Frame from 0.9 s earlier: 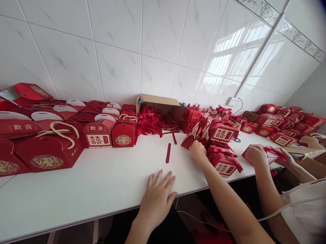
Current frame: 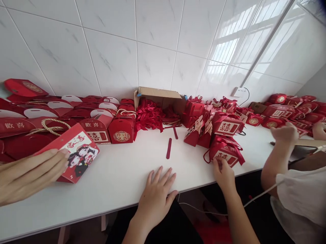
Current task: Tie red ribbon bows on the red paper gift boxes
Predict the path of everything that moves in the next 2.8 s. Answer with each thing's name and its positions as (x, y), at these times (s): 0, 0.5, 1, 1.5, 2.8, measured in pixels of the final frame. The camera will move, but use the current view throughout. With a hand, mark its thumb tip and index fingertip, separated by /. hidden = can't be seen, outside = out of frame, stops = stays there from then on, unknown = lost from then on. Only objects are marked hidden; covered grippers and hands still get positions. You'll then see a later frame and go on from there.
red cartoon couple gift box: (194, 133) (194, 133) (194, 133) (201, 127) (205, 131)
red double-happiness box with ribbon: (225, 153) (227, 142) (229, 139) stops
dark red ribbon strap: (169, 148) (169, 148) (169, 148) (169, 148) (167, 155)
left hand: (176, 190)/(178, 174) (177, 190)/(178, 174) (177, 191)/(177, 175) (177, 189)/(178, 174) (145, 198)/(150, 188)
right hand: (214, 159)/(214, 160) (216, 149)/(216, 147) (206, 136)/(216, 130) (199, 130)/(220, 123) (175, 174)/(169, 165)

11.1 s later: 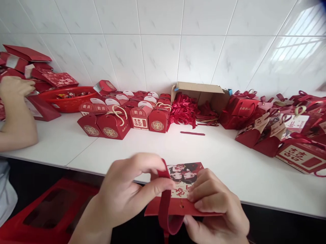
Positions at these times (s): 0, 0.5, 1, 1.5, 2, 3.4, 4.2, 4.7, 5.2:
red cartoon couple gift box: (182, 188) (187, 184) (186, 185) (186, 182) (184, 184) (226, 130) (245, 127) stops
dark red ribbon strap: (165, 207) (169, 214) (170, 216) (177, 228) (175, 228) (234, 114) hidden hidden hidden
red gift box with pink wedding card: hidden hidden hidden hidden hidden (55, 81) (55, 81) (117, 114) (164, 139)
right hand: (187, 210)/(195, 211) (191, 206)/(199, 208) (191, 207)/(201, 208) (193, 203)/(207, 212) (192, 205)/(203, 214) (221, 137)/(236, 134) (224, 130)/(242, 119) (214, 127)/(210, 120) (220, 118)/(222, 117)

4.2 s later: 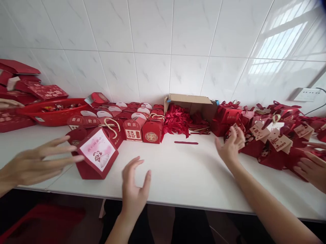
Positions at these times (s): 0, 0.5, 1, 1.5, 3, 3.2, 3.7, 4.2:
red gift box with pink wedding card: (96, 155) (130, 154) (158, 153) (164, 149) (158, 145) (155, 145) (154, 141) (154, 141)
dark red ribbon strap with gold stud: hidden hidden hidden hidden (189, 121) (181, 123) (171, 160) (166, 158)
right hand: (215, 139)/(230, 128) (206, 137)/(202, 130) (211, 127)/(213, 126) (207, 131)/(208, 130) (187, 119)/(188, 119) (184, 123)/(185, 122) (171, 162)/(171, 160) (168, 162)/(168, 161)

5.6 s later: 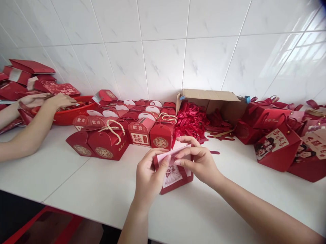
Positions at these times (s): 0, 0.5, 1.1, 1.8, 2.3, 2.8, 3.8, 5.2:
red gift box with pink wedding card: (173, 169) (174, 168) (180, 165) (186, 166) (186, 184) (187, 176) (185, 167) (182, 188)
dark red ribbon strap with gold stud: (176, 159) (178, 156) (179, 160) (144, 175) (158, 195) (168, 198) (169, 199) (173, 158)
left hand: (170, 156)/(168, 155) (170, 156)/(170, 155) (176, 164)/(159, 149) (140, 169)/(128, 168) (147, 172)/(153, 166) (173, 184)/(182, 177) (176, 187)/(188, 184) (176, 165)/(164, 158)
right hand: (175, 162)/(176, 159) (177, 157)/(179, 155) (180, 161)/(192, 158) (187, 171)/(196, 172) (187, 186)/(198, 182) (184, 191)/(196, 188) (183, 183)/(198, 189) (187, 189)/(189, 159)

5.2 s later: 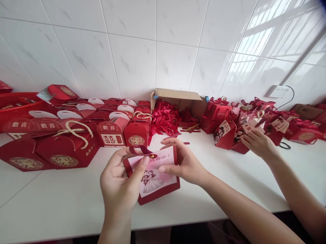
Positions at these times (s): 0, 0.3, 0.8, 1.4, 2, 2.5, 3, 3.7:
red gift box with pink wedding card: (154, 174) (167, 177) (221, 133) (234, 134) stops
dark red ribbon strap with gold stud: (146, 152) (159, 152) (223, 120) (238, 121) stops
dark red ribbon strap: (186, 143) (186, 143) (186, 143) (186, 143) (190, 139) (182, 110) hidden hidden
red hexagonal box with gold rope: (69, 150) (69, 150) (69, 150) (69, 150) (69, 150) (69, 150) (72, 147) (161, 171)
dark red ribbon strap: (170, 138) (170, 138) (170, 138) (170, 138) (170, 138) (170, 138) (170, 138) (186, 149)
left hand: (149, 156)/(138, 152) (163, 156)/(147, 141) (165, 154)/(159, 143) (161, 155)/(156, 145) (146, 152)/(140, 145) (146, 152)/(140, 145) (81, 137)/(60, 143) (167, 183)/(158, 159)
right hand: (159, 175)/(161, 151) (178, 188)/(175, 164) (219, 141)/(224, 138) (210, 142)/(211, 138) (196, 144)/(196, 143) (189, 117)/(185, 115) (166, 128)/(172, 135) (180, 141)/(182, 139)

